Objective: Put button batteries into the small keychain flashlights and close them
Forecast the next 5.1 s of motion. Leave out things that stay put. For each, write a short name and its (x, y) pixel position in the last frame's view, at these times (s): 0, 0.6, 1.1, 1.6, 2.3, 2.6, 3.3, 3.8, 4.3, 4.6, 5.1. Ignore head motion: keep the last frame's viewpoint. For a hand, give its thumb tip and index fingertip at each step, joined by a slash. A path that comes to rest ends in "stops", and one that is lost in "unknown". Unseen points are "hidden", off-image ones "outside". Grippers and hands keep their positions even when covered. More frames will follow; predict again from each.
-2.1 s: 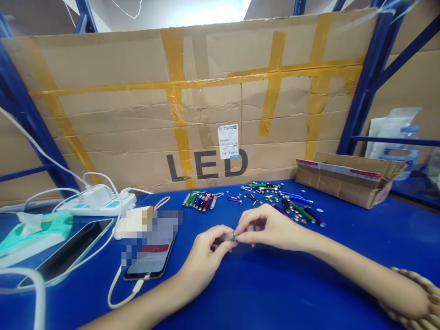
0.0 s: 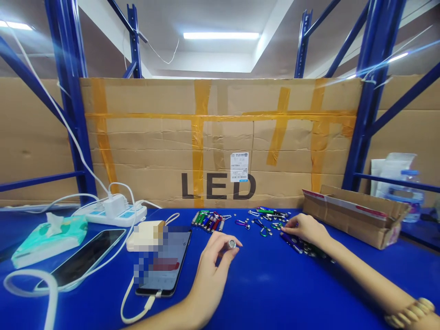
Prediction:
silver keychain flashlight body: (230, 245) (232, 248) (236, 255) (236, 257) (232, 250) (232, 250) (232, 250) (234, 252) (234, 251) (225, 249) (224, 249)
small silver button battery: (281, 229) (259, 220) (243, 251) (242, 251) hidden hidden hidden hidden hidden hidden hidden
flashlight end cap with metal loop: hidden hidden hidden hidden hidden hidden (295, 228) (272, 216) (244, 250) (245, 247) (243, 257)
left hand: (236, 243)/(242, 249) (242, 249)/(245, 254) (246, 258)/(247, 264) (246, 259)/(250, 265) (245, 249)/(243, 261) (243, 248)/(242, 262) (244, 248)/(241, 262) (247, 251)/(244, 264) (246, 246)/(243, 265) (243, 241)/(235, 260) (243, 246)/(233, 258)
right hand: (283, 227)/(287, 232) (260, 221)/(260, 223) (252, 256)/(245, 258) (252, 257)/(242, 256) (273, 215)/(268, 216) (294, 216)/(290, 217) (298, 226)/(300, 228) (274, 219)/(270, 218) (241, 253)/(240, 250) (243, 250)/(239, 246) (242, 262)/(238, 253)

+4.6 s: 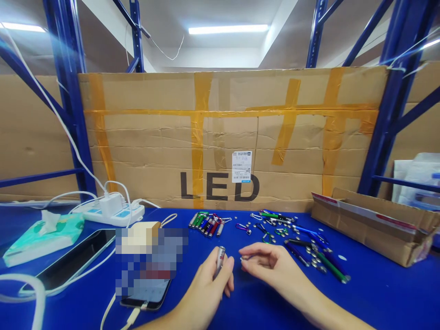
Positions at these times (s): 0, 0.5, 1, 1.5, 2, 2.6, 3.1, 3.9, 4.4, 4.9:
flashlight end cap with metal loop: (242, 258) (240, 271) (239, 276) (238, 277) (241, 266) (239, 277) (238, 273) (241, 275) (242, 274) (238, 271)
left hand: (239, 253)/(231, 273) (240, 258)/(228, 270) (237, 262)/(230, 270) (236, 264)/(231, 271) (232, 254)/(225, 263) (237, 266)/(231, 273) (235, 266)/(229, 272) (238, 274)/(229, 269) (238, 270)/(231, 267) (240, 275)/(233, 279)
right hand: (239, 263)/(236, 255) (237, 277)/(234, 264) (238, 285)/(232, 267) (237, 287)/(232, 267) (240, 272)/(235, 258) (239, 280)/(231, 271) (236, 277)/(231, 274) (244, 284)/(236, 272) (245, 282)/(238, 271) (238, 280)/(237, 270)

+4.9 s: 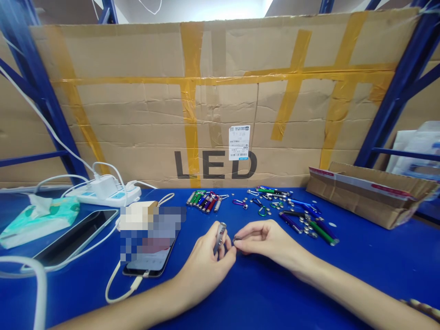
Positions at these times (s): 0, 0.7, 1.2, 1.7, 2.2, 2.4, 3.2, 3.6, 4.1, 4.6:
silver keychain flashlight body: (219, 238) (233, 247) (238, 262) (242, 268) (235, 253) (231, 253) (247, 279) (246, 280) (240, 273) (239, 266)
flashlight end cap with metal loop: (234, 241) (241, 242) (249, 258) (247, 263) (242, 248) (240, 246) (257, 275) (257, 275) (250, 267) (249, 261)
left hand: (236, 244)/(229, 248) (236, 247)/(233, 260) (238, 262)/(237, 277) (229, 262)/(237, 274) (235, 255)/(242, 259) (237, 254)/(239, 261) (251, 282)/(251, 287) (250, 283)/(251, 285) (246, 280)/(246, 276) (244, 275)/(244, 266)
right hand: (234, 249)/(234, 240) (237, 242)/(241, 243) (250, 253)/(252, 261) (236, 263)/(261, 292) (236, 242)/(251, 270) (247, 211)/(249, 236) (278, 201)/(274, 196) (269, 208)/(265, 202) (255, 194)/(252, 193) (259, 200)/(259, 200)

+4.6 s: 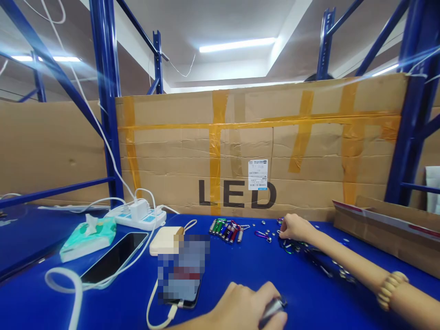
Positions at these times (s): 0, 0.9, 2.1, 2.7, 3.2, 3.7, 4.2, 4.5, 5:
silver keychain flashlight body: (272, 308) (246, 265) (240, 264) (244, 269) (245, 268) (245, 268) (244, 267) (243, 265) (242, 261)
flashlight end cap with metal loop: (283, 303) (251, 259) (245, 255) (249, 260) (249, 259) (250, 260) (249, 258) (245, 253) (240, 249)
silver carabiner clip: (280, 233) (264, 280) (263, 272) (264, 281) (266, 265) (269, 262) (266, 286) (266, 275) (256, 268)
left hand: (280, 319)/(278, 309) (264, 258)/(250, 274) (255, 255)/(243, 274) (257, 262)/(244, 278) (259, 261)/(256, 279) (260, 261)/(258, 281) (260, 259)/(249, 280) (262, 261)/(249, 274) (258, 265)/(252, 272)
right hand: (283, 234)/(283, 234) (273, 283)/(263, 280) (267, 280)/(256, 266) (265, 284)/(263, 292) (261, 270)/(256, 269) (267, 248)/(264, 264) (263, 291)/(266, 293) (269, 276)/(257, 277) (274, 275)/(247, 264)

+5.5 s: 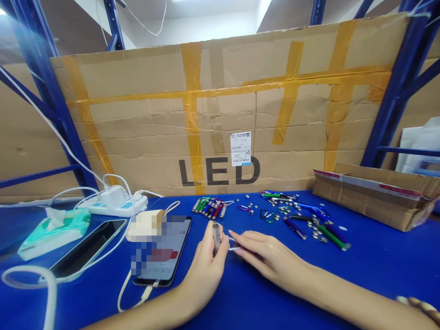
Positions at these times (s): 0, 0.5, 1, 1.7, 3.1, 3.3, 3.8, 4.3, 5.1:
silver keychain flashlight body: (217, 237) (226, 247) (231, 249) (234, 257) (218, 239) (218, 240) (217, 237) (214, 237) (210, 237)
flashlight end cap with metal loop: (215, 225) (230, 240) (233, 246) (238, 248) (218, 230) (218, 230) (216, 228) (213, 227) (209, 226)
silver carabiner clip: (234, 246) (239, 257) (241, 254) (241, 240) (235, 242) (235, 242) (236, 243) (236, 245) (232, 240)
left hand: (232, 234)/(224, 241) (230, 247)/(229, 258) (232, 250)/(231, 261) (235, 258)/(237, 264) (229, 236)/(223, 245) stops
right hand: (239, 252)/(225, 243) (238, 260)/(244, 273) (238, 257)/(247, 275) (244, 248)/(245, 262) (237, 238)/(226, 242) (239, 235)/(226, 233) (237, 248)/(224, 239) (243, 247)/(233, 245) (241, 242)/(226, 235)

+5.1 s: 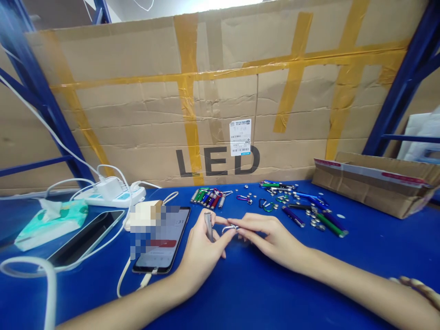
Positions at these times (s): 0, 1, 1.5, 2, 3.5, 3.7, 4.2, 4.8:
silver keychain flashlight body: (208, 226) (208, 226) (210, 225) (217, 231) (218, 230) (222, 231) (222, 231) (219, 229)
flashlight end cap with metal loop: (207, 215) (206, 215) (208, 215) (218, 221) (219, 221) (223, 224) (224, 224) (218, 221)
silver carabiner clip: (230, 229) (233, 225) (231, 226) (234, 235) (232, 239) (237, 242) (239, 243) (237, 233)
left hand: (234, 228)/(220, 226) (233, 223)/(222, 224) (227, 218)/(222, 227) (233, 227)/(230, 236) stops
right hand: (239, 230)/(225, 224) (241, 221)/(230, 219) (236, 229)/(224, 222) (235, 241)/(221, 226) (235, 244)/(224, 245) (233, 248)/(231, 254) (235, 250)/(236, 258) (239, 241)/(240, 248)

